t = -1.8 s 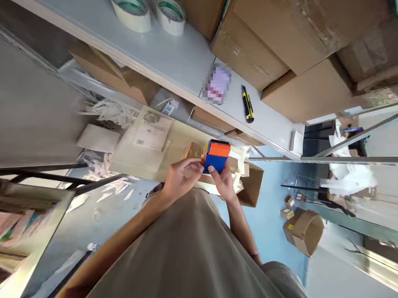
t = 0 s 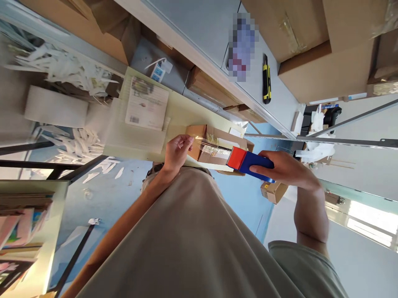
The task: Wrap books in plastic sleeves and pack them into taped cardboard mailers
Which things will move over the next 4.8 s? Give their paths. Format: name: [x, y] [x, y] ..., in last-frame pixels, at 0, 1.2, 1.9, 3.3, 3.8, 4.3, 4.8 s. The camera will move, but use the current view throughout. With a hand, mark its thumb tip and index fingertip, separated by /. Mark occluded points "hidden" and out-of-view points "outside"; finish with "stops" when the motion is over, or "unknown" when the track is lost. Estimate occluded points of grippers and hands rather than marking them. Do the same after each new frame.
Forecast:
orange and blue tape dispenser: [249, 163] [225, 155] [231, 152] [248, 152] [287, 129] [284, 107] [283, 108]
small cardboard mailer box: [215, 148] [221, 147] [228, 147] [218, 148] [252, 155] [252, 155] [232, 150]
left hand: [195, 136]/[191, 141] [207, 151]/[211, 143] [210, 148]/[202, 141] [199, 142]/[195, 140] [278, 145]/[289, 135] [247, 142]/[246, 128] [210, 144]/[201, 145]
right hand: [248, 167]/[260, 170] [220, 158]/[239, 160] [226, 154]/[237, 156] [245, 154]/[245, 155] [280, 136]/[279, 129] [279, 118]/[284, 106] [239, 150]/[235, 145]

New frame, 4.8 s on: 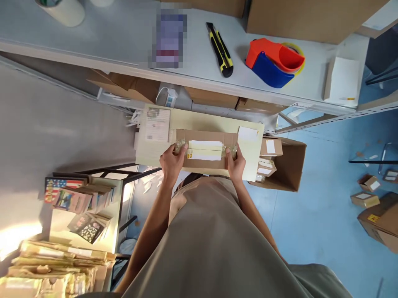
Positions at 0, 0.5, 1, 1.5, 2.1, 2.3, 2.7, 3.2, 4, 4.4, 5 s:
small cardboard mailer box: [206, 150] [197, 140] [197, 143] [196, 136] [202, 133] [201, 133] [204, 134] [204, 134] [204, 134] [203, 135] [207, 133]
book in plastic sleeve: [157, 124] [157, 124] [157, 124] [157, 124] [157, 124] [157, 124] [157, 124] [156, 125] [134, 128] [175, 109] [208, 133]
left hand: [186, 146]/[181, 149] [164, 146]/[169, 145] [172, 149]/[176, 144] unknown
right hand: [227, 149]/[234, 144] [228, 162]/[229, 156] [221, 160]/[221, 159] [223, 146]/[230, 142] [227, 144]/[229, 146] [225, 143]/[232, 143] [188, 153]/[194, 143] unknown

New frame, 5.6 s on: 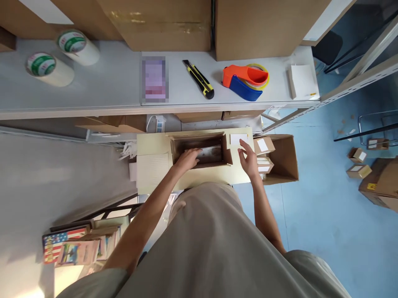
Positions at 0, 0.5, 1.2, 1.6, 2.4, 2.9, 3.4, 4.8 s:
orange and blue tape dispenser: [245, 82] [245, 82] [245, 82] [245, 82] [245, 82] [245, 82] [245, 82] [186, 167]
small cardboard mailer box: [200, 150] [201, 151] [201, 150] [202, 149] [203, 158] [201, 159] [201, 154] [201, 154]
book in plastic sleeve: [209, 153] [199, 152] hidden hidden hidden hidden hidden hidden
left hand: [197, 160]/[204, 153] [196, 169]/[189, 150] [179, 151]/[174, 140] [185, 149]/[179, 140] [180, 157]/[178, 153] [179, 159]/[180, 154] [193, 132]/[194, 115] [149, 168]/[165, 159]
right hand: [239, 149]/[237, 140] [215, 155]/[213, 148] [222, 146]/[225, 135] [217, 145]/[219, 140] [219, 156]/[222, 153] [221, 157]/[221, 154] [234, 119]/[233, 109] [173, 179]/[187, 172]

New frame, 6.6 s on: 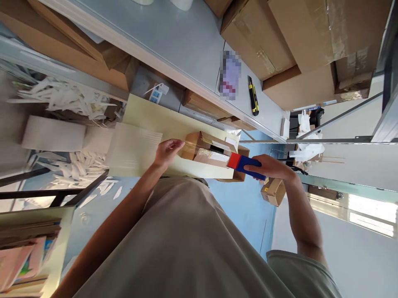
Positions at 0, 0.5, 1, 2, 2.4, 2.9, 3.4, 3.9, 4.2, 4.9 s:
orange and blue tape dispenser: [246, 166] [229, 151] [223, 151] [236, 156] [228, 157] [253, 163] [234, 163] [251, 147] [276, 116] [269, 114]
small cardboard mailer box: [208, 150] [206, 150] [205, 149] [213, 151] [212, 153] [205, 152] [204, 152] [224, 154] [224, 154] [217, 154]
right hand: [239, 169]/[249, 174] [223, 152]/[242, 159] [218, 151]/[237, 157] [229, 157]/[240, 162] [226, 157]/[230, 156] [251, 164]/[256, 167] [233, 164]/[233, 164] [254, 155]/[253, 152] [275, 125]/[273, 119] [226, 157]/[228, 153]

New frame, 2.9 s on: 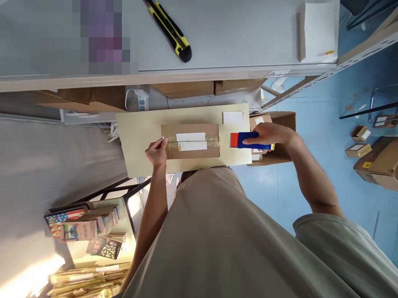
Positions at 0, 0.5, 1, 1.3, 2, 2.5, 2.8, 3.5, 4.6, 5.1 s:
orange and blue tape dispenser: [249, 141] [236, 145] [238, 116] [235, 19] [227, 30] stops
small cardboard mailer box: [191, 141] [190, 141] [189, 142] [189, 142] [192, 142] [191, 141] [188, 138] [183, 136] stops
left hand: [165, 139]/[164, 138] [165, 139]/[164, 139] [218, 130]/[208, 108] [246, 88]/[248, 35] [169, 142]/[168, 145] [166, 141]/[168, 143] [161, 138]/[162, 140] [163, 162]/[161, 152] [224, 123]/[224, 120] [226, 118]/[224, 122]
right hand: [240, 145]/[258, 147] [232, 147]/[235, 147] [241, 128]/[245, 122] [233, 48]/[237, 34] [207, 143]/[218, 134] [216, 138]/[218, 138] [213, 138]/[216, 138] [215, 153]/[215, 150] [241, 120]/[239, 119] [241, 118]/[241, 120]

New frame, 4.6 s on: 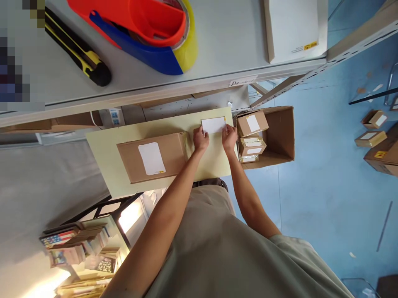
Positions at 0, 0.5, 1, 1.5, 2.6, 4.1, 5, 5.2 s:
white shipping label: [213, 125] [214, 126] [213, 125] [200, 124] [184, 123] [20, 225] outside [12, 227]
right hand: [225, 127]/[224, 125] [225, 125]/[225, 126] [222, 122]/[220, 123] [201, 122]/[199, 125] [204, 119]/[204, 128] [7, 242]/[61, 214] outside/[9, 239] [0, 237]/[23, 234]

